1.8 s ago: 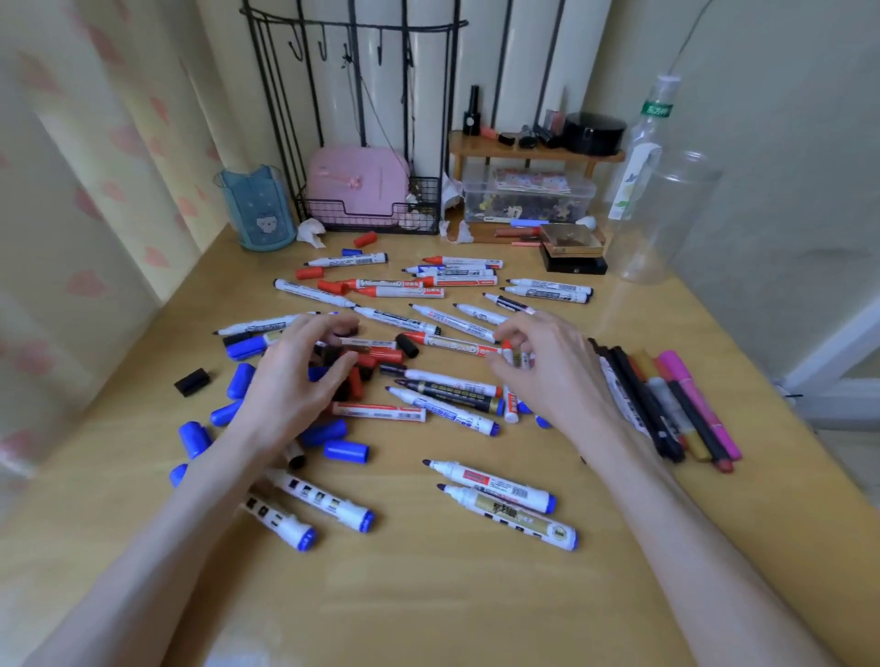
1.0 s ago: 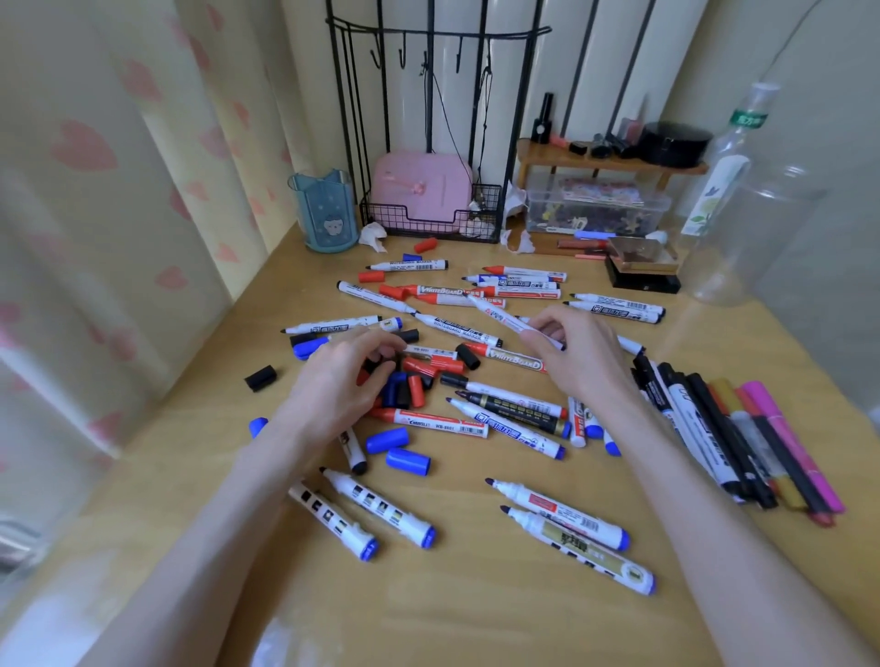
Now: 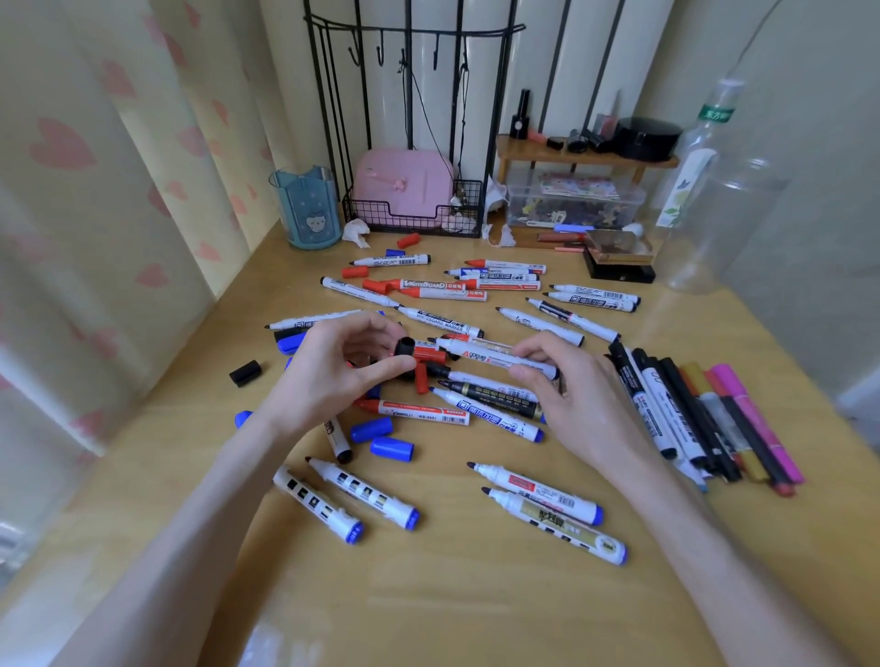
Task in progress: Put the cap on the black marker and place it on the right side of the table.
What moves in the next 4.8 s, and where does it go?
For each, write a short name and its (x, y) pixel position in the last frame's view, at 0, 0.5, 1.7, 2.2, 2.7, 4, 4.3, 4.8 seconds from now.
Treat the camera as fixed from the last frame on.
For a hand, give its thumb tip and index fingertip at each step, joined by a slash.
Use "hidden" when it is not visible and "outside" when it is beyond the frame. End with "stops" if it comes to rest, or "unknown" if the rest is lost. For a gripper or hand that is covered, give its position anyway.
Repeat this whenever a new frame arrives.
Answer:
white marker with black tip: (492, 356) (491, 365) (510, 352) (506, 354) (510, 354) (504, 360) (499, 366) (493, 369)
black marker cap: (404, 348) (414, 362) (402, 373) hidden hidden hidden hidden hidden
left hand: (413, 366)/(401, 347) (427, 374)/(425, 361) (395, 362)/(404, 357) (399, 372)/(404, 353) (403, 370)/(407, 357) (424, 363)/(428, 351) (435, 368)/(441, 357) (438, 357)/(451, 349)
right hand: (515, 366)/(514, 359) (517, 374)/(518, 364) (540, 363)/(532, 350) (537, 368)/(529, 353) (538, 368)/(530, 352) (538, 372)/(524, 356) (534, 371)/(518, 359) (524, 371)/(512, 359)

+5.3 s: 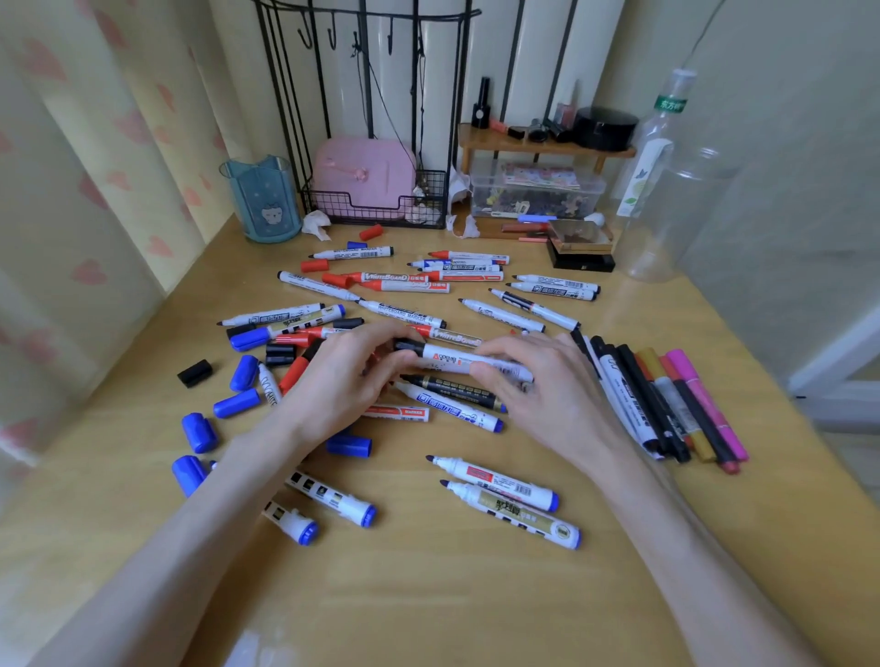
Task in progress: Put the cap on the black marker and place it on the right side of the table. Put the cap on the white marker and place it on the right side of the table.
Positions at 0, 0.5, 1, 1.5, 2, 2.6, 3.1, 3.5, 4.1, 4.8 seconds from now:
white marker with black tip: (465, 362) (603, 347) (602, 352) hidden hidden hidden hidden hidden hidden hidden
white marker with blue lettering: (503, 315) (503, 315) (503, 315) (503, 315) (481, 300) (502, 303) (483, 322) (460, 352) (449, 361) (448, 363)
black marker cap: (408, 348) (590, 324) (595, 336) hidden hidden hidden hidden hidden hidden hidden
black marker cap: (413, 336) (413, 336) (413, 336) (413, 336) (413, 336) (411, 333) (395, 326) (395, 345) (402, 357) (400, 356)
left hand: (414, 351)/(424, 338) (470, 347)/(486, 314) (459, 345)/(477, 321) (375, 315)/(392, 299) (320, 295)/(338, 283) (428, 335)/(411, 308) (414, 335)/(405, 326) (399, 356)/(404, 338) (407, 363)/(419, 345) (419, 365)/(424, 347)
right hand: (476, 364)/(474, 355) (594, 343)/(604, 347) (602, 342)/(611, 336) (501, 320)/(510, 304) (481, 300)/(484, 291) (500, 305)/(500, 296) (487, 328)/(482, 320) (474, 360)/(464, 347) (457, 367)/(445, 351) (453, 367)/(442, 355)

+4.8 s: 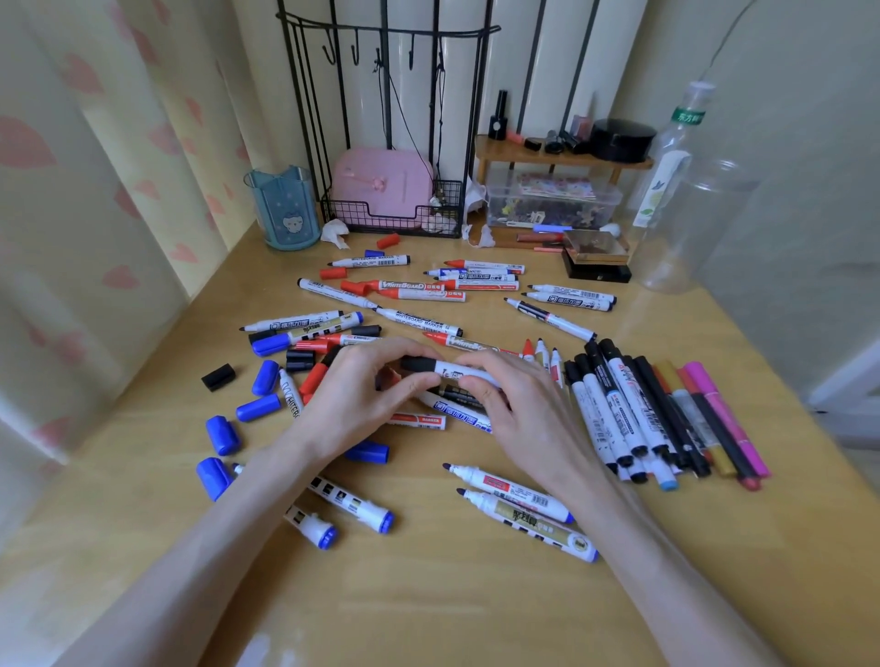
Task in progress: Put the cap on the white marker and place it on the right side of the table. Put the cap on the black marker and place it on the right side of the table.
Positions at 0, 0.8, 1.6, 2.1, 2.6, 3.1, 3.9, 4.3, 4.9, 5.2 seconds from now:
white marker with blue lettering: (465, 373) (653, 374) (651, 373) hidden hidden hidden hidden hidden hidden hidden
white marker with black label: (550, 319) (550, 319) (550, 319) (545, 310) (502, 299) (465, 301) (465, 351) (454, 361) (477, 354) (477, 350)
black marker cap: (418, 364) (635, 349) (642, 353) hidden hidden hidden hidden hidden hidden hidden
black marker cap: (366, 330) (366, 330) (366, 330) (366, 330) (366, 330) (370, 329) (392, 348) (404, 358) (393, 391) (397, 429)
left hand: (436, 374)/(441, 357) (527, 374)/(537, 348) (483, 352)/(494, 335) (403, 337)/(413, 323) (335, 313)/(344, 301) (371, 327)/(369, 315) (403, 364)/(394, 349) (413, 371)/(416, 349) (405, 406)/(407, 389) (410, 439)/(407, 418)
right hand: (469, 376)/(459, 365) (650, 372)/(660, 373) (653, 357)/(654, 361) (541, 316)/(548, 294) (513, 306)/(512, 290) (477, 316)/(471, 299) (484, 359)/(471, 342) (476, 371)/(461, 351) (500, 367)/(488, 347) (502, 365)/(491, 349)

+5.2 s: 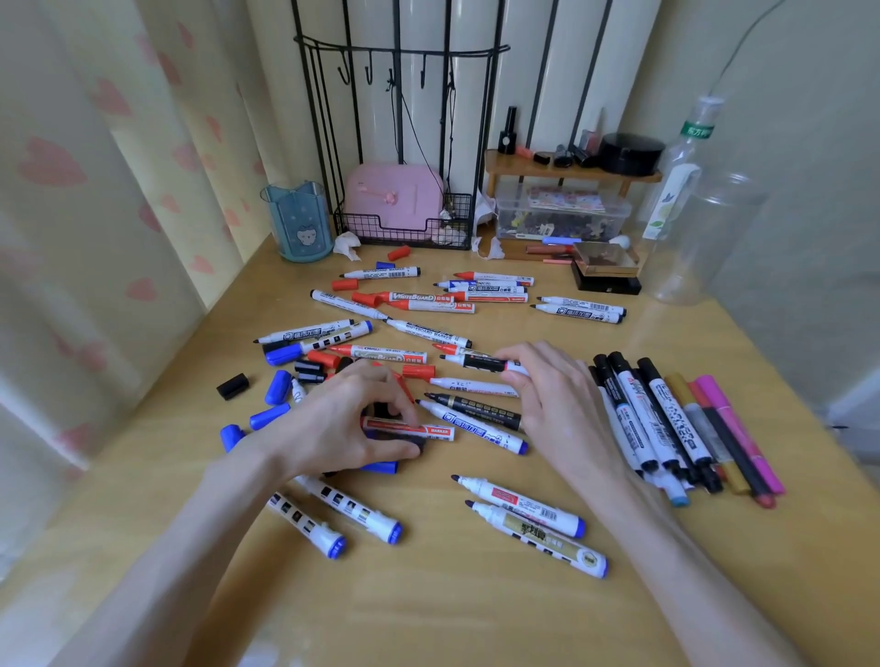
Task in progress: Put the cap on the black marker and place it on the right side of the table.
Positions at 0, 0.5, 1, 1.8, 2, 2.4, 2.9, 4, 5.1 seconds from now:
white marker with black label: (485, 363) (481, 361) (478, 363) (476, 368) (476, 369) (475, 371) (478, 368) (476, 369) (468, 377)
black marker cap: hidden hidden hidden (384, 389) (383, 391) (394, 384) (414, 374) (395, 377) (409, 405)
left hand: (418, 450)/(416, 429) (360, 375)/(346, 367) (356, 382)/(355, 375) (387, 387)/(386, 374) (384, 388)/(391, 379) (389, 381)/(391, 380) (414, 380)/(421, 368) (404, 384)/(411, 370) (355, 366)/(351, 349)
right hand: (510, 377)/(499, 361) (506, 375)/(495, 360) (505, 375)/(494, 361) (501, 378)/(491, 364) (500, 378)/(490, 365) (500, 382)/(488, 366) (506, 378)/(490, 361) (504, 378)/(489, 361) (493, 388)/(482, 372)

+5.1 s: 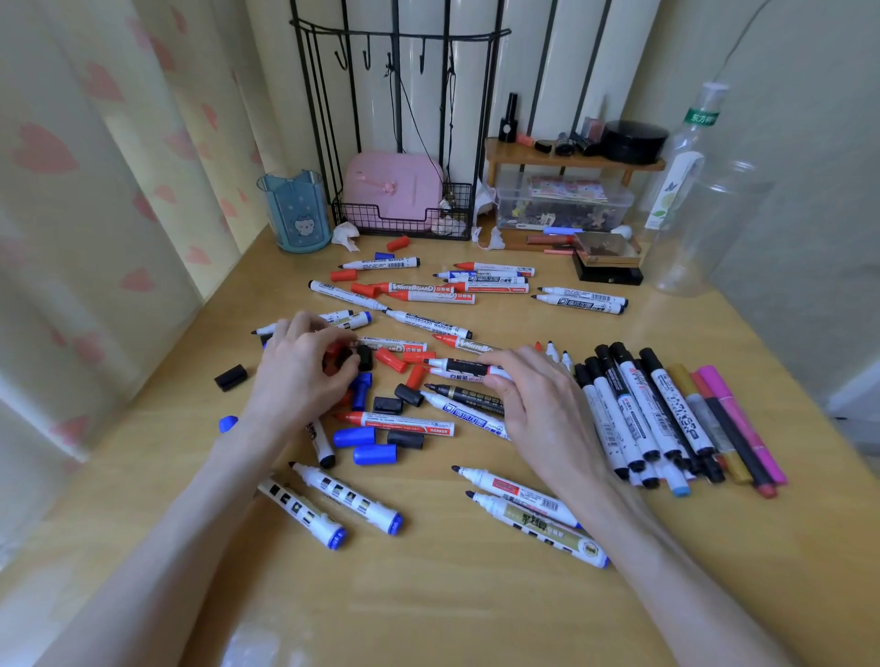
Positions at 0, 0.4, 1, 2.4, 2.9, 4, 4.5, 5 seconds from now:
black marker cap: hidden hidden hidden (422, 371) (421, 367) (418, 371) (413, 373) (392, 360)
left hand: (354, 357)/(350, 340) (370, 356)/(362, 343) (387, 363)/(386, 344) (420, 375)/(429, 358) (420, 373)/(430, 359) (422, 377)/(431, 354) (428, 383)/(429, 362) (410, 369)/(412, 353)

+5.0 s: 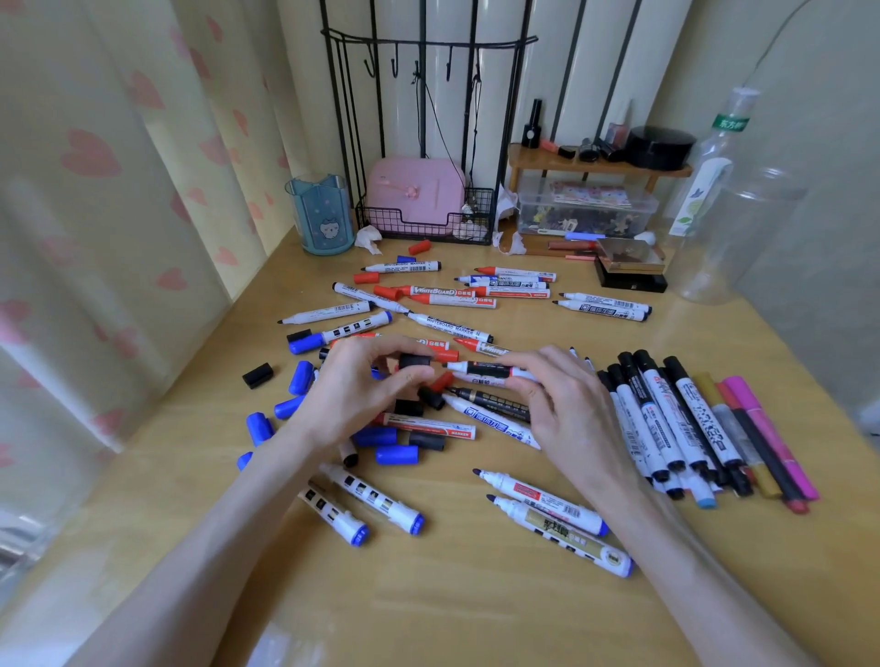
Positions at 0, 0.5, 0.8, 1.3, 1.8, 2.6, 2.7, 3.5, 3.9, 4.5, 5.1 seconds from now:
black marker cap: (414, 362) (369, 359) (369, 359) (369, 359) (369, 359) (369, 359) (369, 359) (369, 359) hidden hidden hidden
black marker cap: (259, 374) (259, 374) (271, 358) (421, 371) (436, 374) (412, 369) (412, 369) (412, 369) (412, 369) hidden hidden
black marker cap: (298, 334) (298, 334) (298, 334) (298, 334) (298, 334) (300, 334) (300, 334) (288, 335) (394, 323) (443, 362) (433, 374)
left hand: (433, 371)/(435, 356) (286, 353)/(284, 348) (278, 373)/(273, 362) (426, 389)/(420, 372) (446, 386)/(448, 371) (300, 326)/(324, 307) (304, 338)/(311, 320) (286, 351)/(288, 328) (390, 336)/(412, 318) (434, 371)/(448, 358) (441, 383)/(452, 368)

